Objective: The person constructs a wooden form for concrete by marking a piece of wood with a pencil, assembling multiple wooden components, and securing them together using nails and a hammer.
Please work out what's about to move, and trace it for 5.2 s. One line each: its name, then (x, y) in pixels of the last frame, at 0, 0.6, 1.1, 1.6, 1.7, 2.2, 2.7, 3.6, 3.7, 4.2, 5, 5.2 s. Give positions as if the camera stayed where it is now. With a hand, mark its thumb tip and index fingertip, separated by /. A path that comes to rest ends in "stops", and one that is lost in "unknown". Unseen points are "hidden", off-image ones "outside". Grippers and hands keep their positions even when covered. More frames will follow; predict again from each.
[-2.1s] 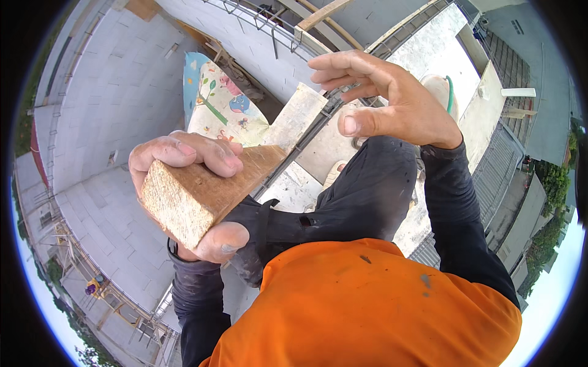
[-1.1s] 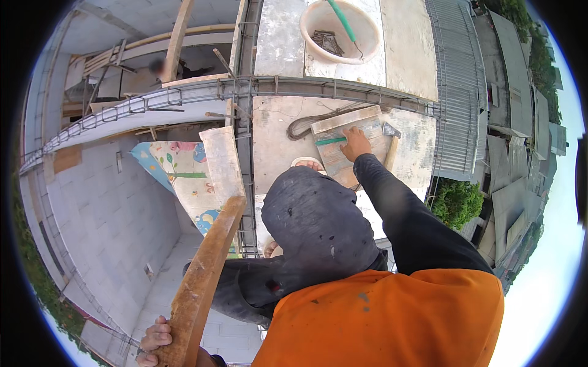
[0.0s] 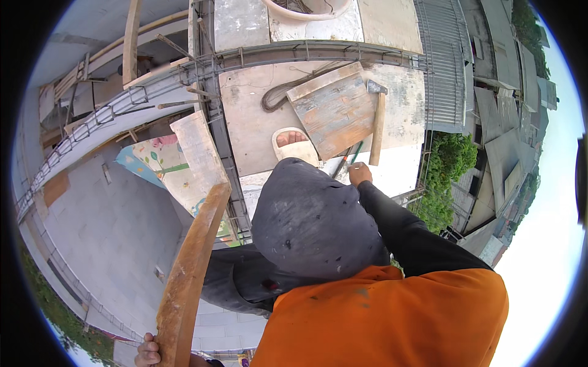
long wooden beam: (190, 268) (181, 295) (184, 317) (173, 364) outside outside outside (162, 364) (162, 365) (163, 364) outside (172, 361)
plywood panel with batten: (334, 110) (332, 111) (332, 105) (243, 29) hidden hidden hidden hidden outside hidden hidden hidden
left hand: outside outside outside outside/(140, 359) outside/(137, 355) outside/(125, 352) outside/(111, 364) outside/(102, 357) outside/(104, 362) outside/(99, 350) outside/(123, 354) outside/(131, 345)
right hand: (344, 169)/(349, 168) (320, 88)/(312, 74) (345, 78)/(324, 53) (418, 11)/outside unknown

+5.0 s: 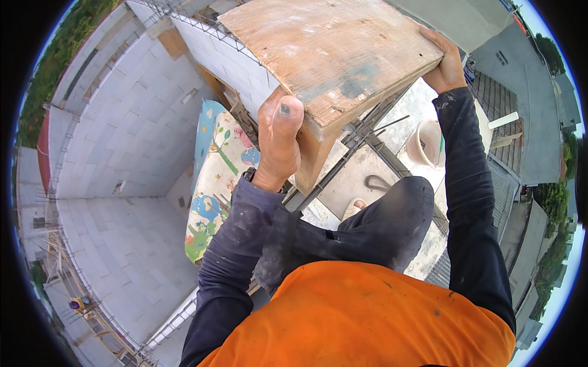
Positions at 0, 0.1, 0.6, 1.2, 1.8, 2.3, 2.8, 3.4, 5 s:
long wooden beam: (312, 158) (318, 157) (320, 165) (322, 163) (319, 163) (322, 129) (326, 128) (325, 152) (316, 149)
plywood panel with batten: (333, 50) (333, 55) (324, 60) (326, 49) (319, 42) (320, 36) (329, 35) (322, 39) (315, 37)
left hand: (282, 97)/(303, 104) (287, 101)/(297, 117) (286, 103)/(295, 99) (286, 95)/(314, 102) (291, 103)/(310, 84) (364, 130)/(327, 77) (364, 130)/(333, 80) (329, 107)/(333, 88) (285, 81)/(297, 64)
right hand: (426, 27)/(410, 24) (424, 30)/(408, 27) (420, 28)/(405, 23) (418, 21)/(401, 17) (412, 15)/(395, 14) (416, 16)/(393, 8) (424, 20)/(401, 11) (416, 19)/(393, 10) (331, 107)/(330, 74)

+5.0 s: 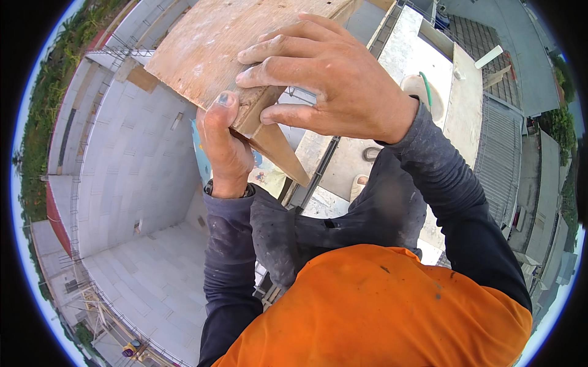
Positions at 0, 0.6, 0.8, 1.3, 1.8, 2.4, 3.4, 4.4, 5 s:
long wooden beam: (277, 151) (288, 147) (287, 146) (285, 140) (276, 149) (284, 151) (301, 157) (283, 166) (266, 174)
plywood panel with batten: (234, 46) (239, 47) (234, 44) (262, 23) (250, 33) (263, 60) (245, 44) (217, 46) (180, 40)
white nail bucket with green handle: (422, 95) (422, 95) (422, 95) (422, 95) (422, 95) (422, 95) (422, 95) (409, 166) (409, 170)
left hand: (221, 100)/(236, 74) (239, 86)/(262, 64) (240, 82)/(260, 61) (224, 94)/(243, 70) (228, 98)/(234, 77) (205, 113)/(230, 93) (225, 158)/(236, 146) (191, 139)/(209, 130) (204, 129)/(192, 129)
right hand: (271, 110)/(257, 78) (290, 104)/(274, 78) (297, 93)/(279, 77) (271, 117)/(256, 88) outside outside (415, 118)/(408, 124) (396, 204)/(391, 206) (398, 177)/(396, 175)

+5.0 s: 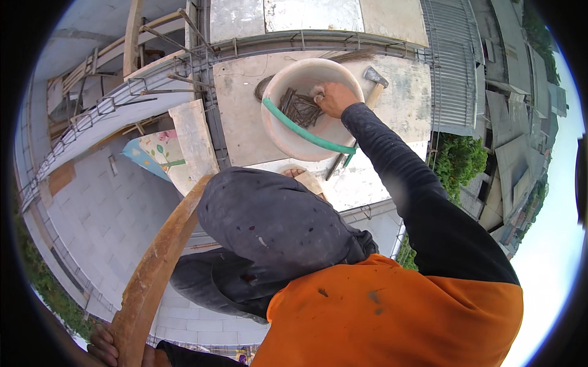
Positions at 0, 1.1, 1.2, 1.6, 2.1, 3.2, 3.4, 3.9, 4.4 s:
long wooden beam: (156, 266) (134, 329) (139, 332) (134, 354) (141, 360) (149, 358) stops
small metal nail: hidden (219, 7) (50, 211) hidden hidden (114, 343) (115, 344) (110, 342) (109, 340)
left hand: (100, 331)/(97, 328) (106, 364)/(81, 313) (107, 359)/(85, 315) (90, 357)/(68, 320) (88, 359)/(72, 334) (89, 355)/(88, 333) (94, 359)/(88, 334) (96, 358)/(99, 335) (98, 362)/(94, 333)
right hand: (319, 97)/(315, 93) (212, 41)/outside (38, 215)/(34, 158) unknown

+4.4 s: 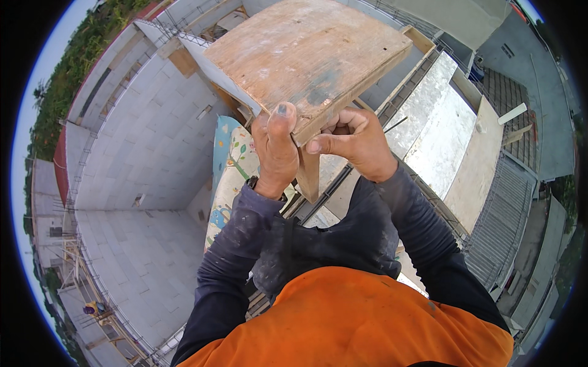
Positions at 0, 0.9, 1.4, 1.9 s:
long wooden beam: (309, 172) (313, 184) (313, 185) (306, 185)
plywood panel with batten: (305, 59) (302, 66) (300, 59) (289, 58)
small metal nail: (318, 134) (332, 141) hidden hidden
left hand: (276, 107)/(300, 117) (293, 120)/(305, 131) (294, 123)/(304, 145) (297, 126)/(315, 117)
right hand: (310, 145)/(311, 131) (337, 144)/(331, 138) (326, 92)/(304, 88) (298, 106)/(284, 102)

